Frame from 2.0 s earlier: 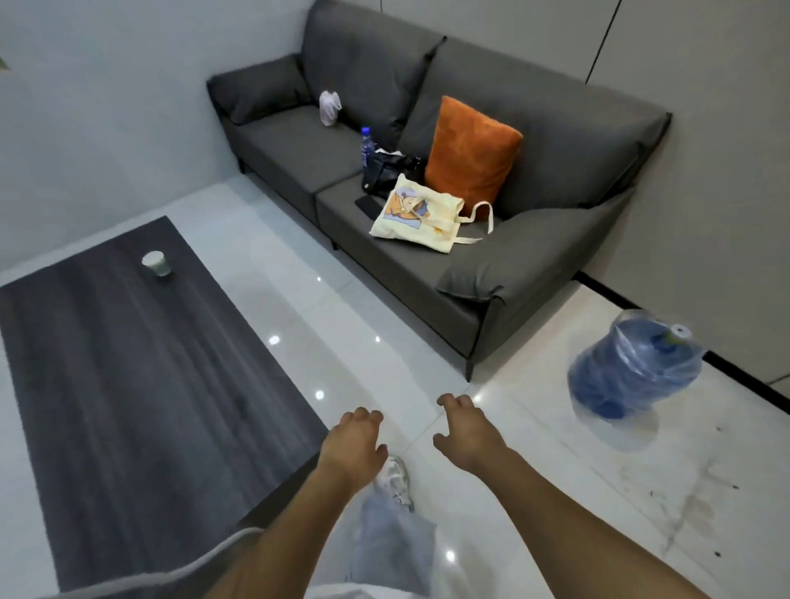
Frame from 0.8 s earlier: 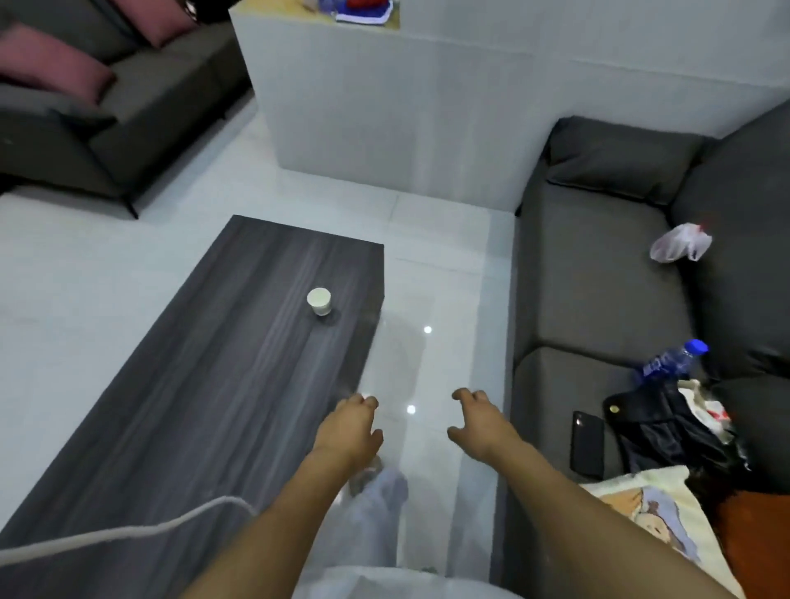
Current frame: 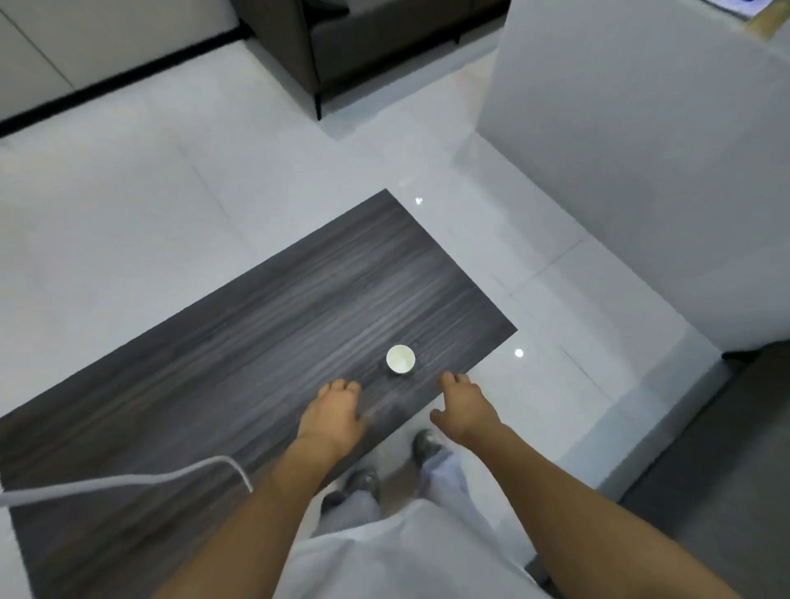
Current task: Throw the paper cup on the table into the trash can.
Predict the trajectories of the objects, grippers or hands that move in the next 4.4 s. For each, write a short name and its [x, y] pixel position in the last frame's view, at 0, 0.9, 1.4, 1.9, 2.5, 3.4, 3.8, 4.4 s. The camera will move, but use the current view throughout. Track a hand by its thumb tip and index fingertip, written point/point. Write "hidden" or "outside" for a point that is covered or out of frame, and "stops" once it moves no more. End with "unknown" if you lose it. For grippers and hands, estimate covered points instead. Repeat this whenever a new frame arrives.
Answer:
white paper cup: [400, 361] [393, 367] [345, 400] [224, 581] outside outside outside outside
left hand: [365, 408]/[357, 387] [341, 422]/[331, 412] [306, 449]/[289, 436] outside outside outside outside outside
right hand: [431, 407]/[439, 381] [395, 377]/[387, 351] [356, 412]/[333, 392] [231, 593]/[192, 595] outside outside outside outside

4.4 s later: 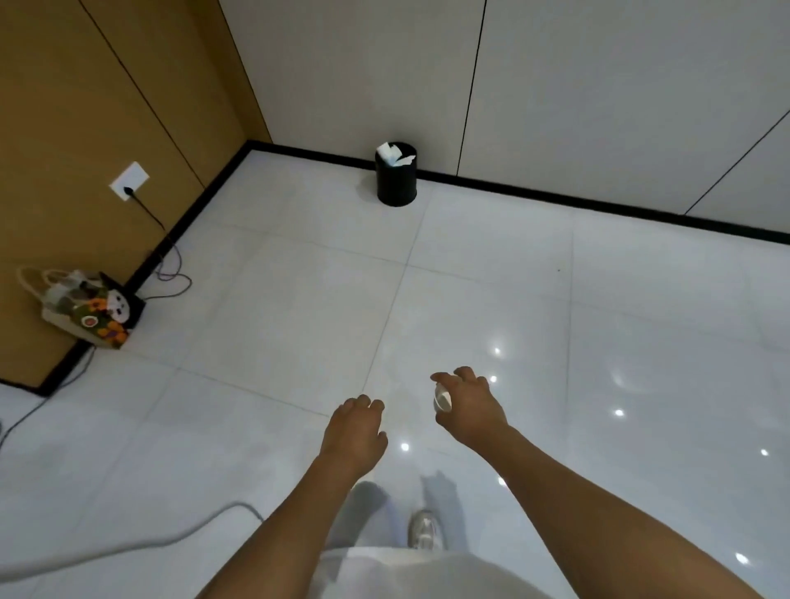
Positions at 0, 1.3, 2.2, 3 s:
white paper cup: [443, 398] [419, 82] [381, 80] [380, 148]
left hand: [383, 424]/[381, 399] [385, 91]/[381, 91] [358, 83]/[352, 86] [362, 147]/[357, 150]
right hand: [440, 410]/[433, 372] [418, 85]/[415, 75] [380, 82]/[375, 79] [379, 148]/[374, 146]

